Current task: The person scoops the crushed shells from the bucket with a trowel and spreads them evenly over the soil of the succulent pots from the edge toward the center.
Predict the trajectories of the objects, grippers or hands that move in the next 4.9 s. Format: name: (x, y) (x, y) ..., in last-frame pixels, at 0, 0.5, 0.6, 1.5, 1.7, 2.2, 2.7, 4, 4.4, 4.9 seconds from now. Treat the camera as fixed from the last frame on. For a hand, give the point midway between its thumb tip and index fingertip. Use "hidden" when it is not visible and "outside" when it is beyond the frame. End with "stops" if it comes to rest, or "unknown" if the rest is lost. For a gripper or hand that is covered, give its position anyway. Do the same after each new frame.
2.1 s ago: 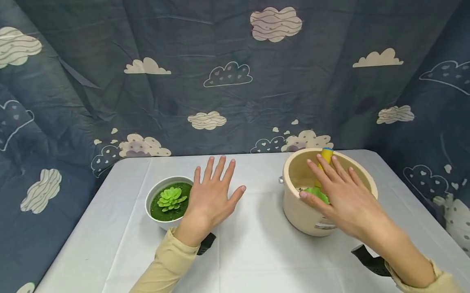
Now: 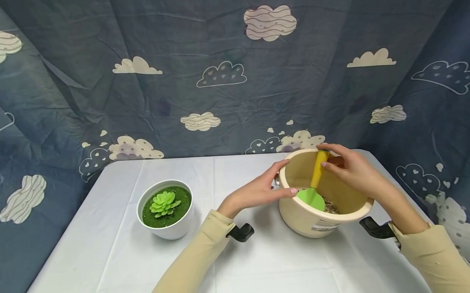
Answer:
green trowel with yellow handle: (314, 183) (318, 185) (318, 185) (326, 165) (328, 165) (327, 168) (330, 169) (334, 176) (333, 179) (335, 190)
right hand: (325, 157) (324, 160) (324, 161) (346, 146) (343, 147) (337, 151) (339, 156) (339, 164) (338, 165) (334, 172)

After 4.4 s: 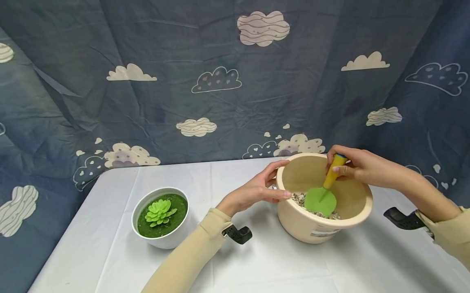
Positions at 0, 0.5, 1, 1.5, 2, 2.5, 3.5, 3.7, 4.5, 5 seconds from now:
green trowel with yellow handle: (328, 183) (330, 194) (330, 195) (331, 194) (322, 195) (314, 186) (336, 180) (340, 180) (349, 180) (349, 178)
right hand: (335, 168) (331, 175) (331, 174) (331, 173) (324, 171) (324, 164) (363, 163) (369, 163) (384, 166) (388, 166)

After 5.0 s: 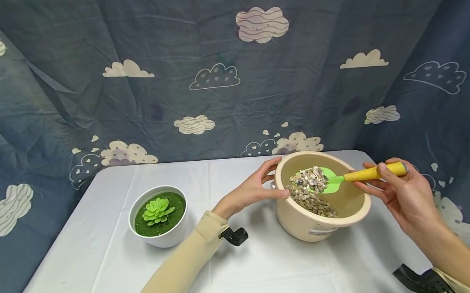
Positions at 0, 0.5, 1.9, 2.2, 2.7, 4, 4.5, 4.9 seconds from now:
green trowel with yellow handle: (347, 177) (347, 178) (323, 168) (311, 166) (302, 165) (264, 170) (246, 174) (230, 179)
left hand: (290, 175) (283, 175) (241, 178) (224, 176) (187, 178) (157, 209) stops
right hand: (386, 164) (386, 164) (360, 154) (347, 151) (337, 150) (298, 153) (279, 155) (262, 160)

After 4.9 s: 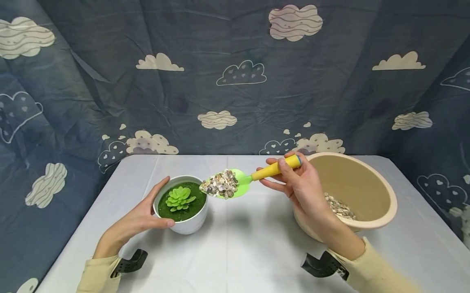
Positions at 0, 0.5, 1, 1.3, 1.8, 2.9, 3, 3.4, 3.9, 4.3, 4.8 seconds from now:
green trowel with yellow handle: (254, 176) (235, 180) (221, 180) (218, 180) (210, 179) (206, 178) (206, 178) (206, 178) (207, 178) (206, 178) (203, 177)
right hand: (288, 160) (267, 163) (250, 164) (245, 163) (237, 162) (232, 161) (231, 161) (232, 161) (233, 160) (231, 160) (227, 159)

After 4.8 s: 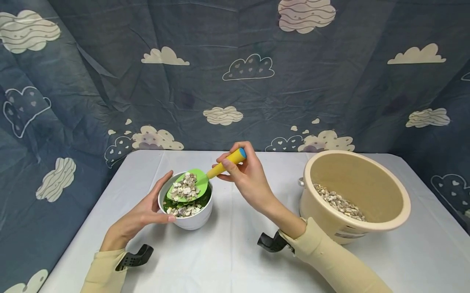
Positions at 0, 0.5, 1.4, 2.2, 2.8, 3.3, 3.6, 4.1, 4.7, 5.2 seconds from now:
green trowel with yellow handle: (209, 175) (206, 175) (203, 177) (203, 176) (204, 173) (201, 174) (199, 175) stops
right hand: (232, 157) (227, 158) (222, 161) (222, 162) (221, 158) (217, 155) (213, 155) (210, 155) stops

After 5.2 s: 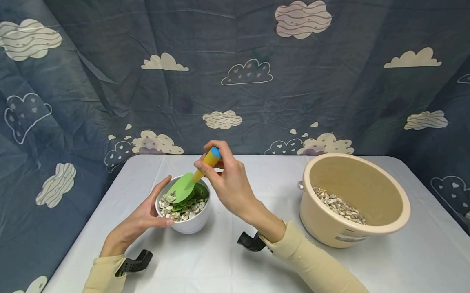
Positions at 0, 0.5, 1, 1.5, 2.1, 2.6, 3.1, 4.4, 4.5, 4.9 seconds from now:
green trowel with yellow handle: (196, 177) (195, 176) (195, 175) (200, 173) (208, 174) (221, 176) (249, 174) (361, 152) (369, 152) (394, 156)
left hand: (180, 196) (180, 196) (180, 196) (180, 196) (181, 196) (178, 194) (182, 185) (253, 173) (264, 175) (298, 173)
right hand: (207, 156) (204, 155) (205, 153) (215, 150) (233, 151) (252, 157) (284, 158) (415, 136) (427, 135) (452, 144)

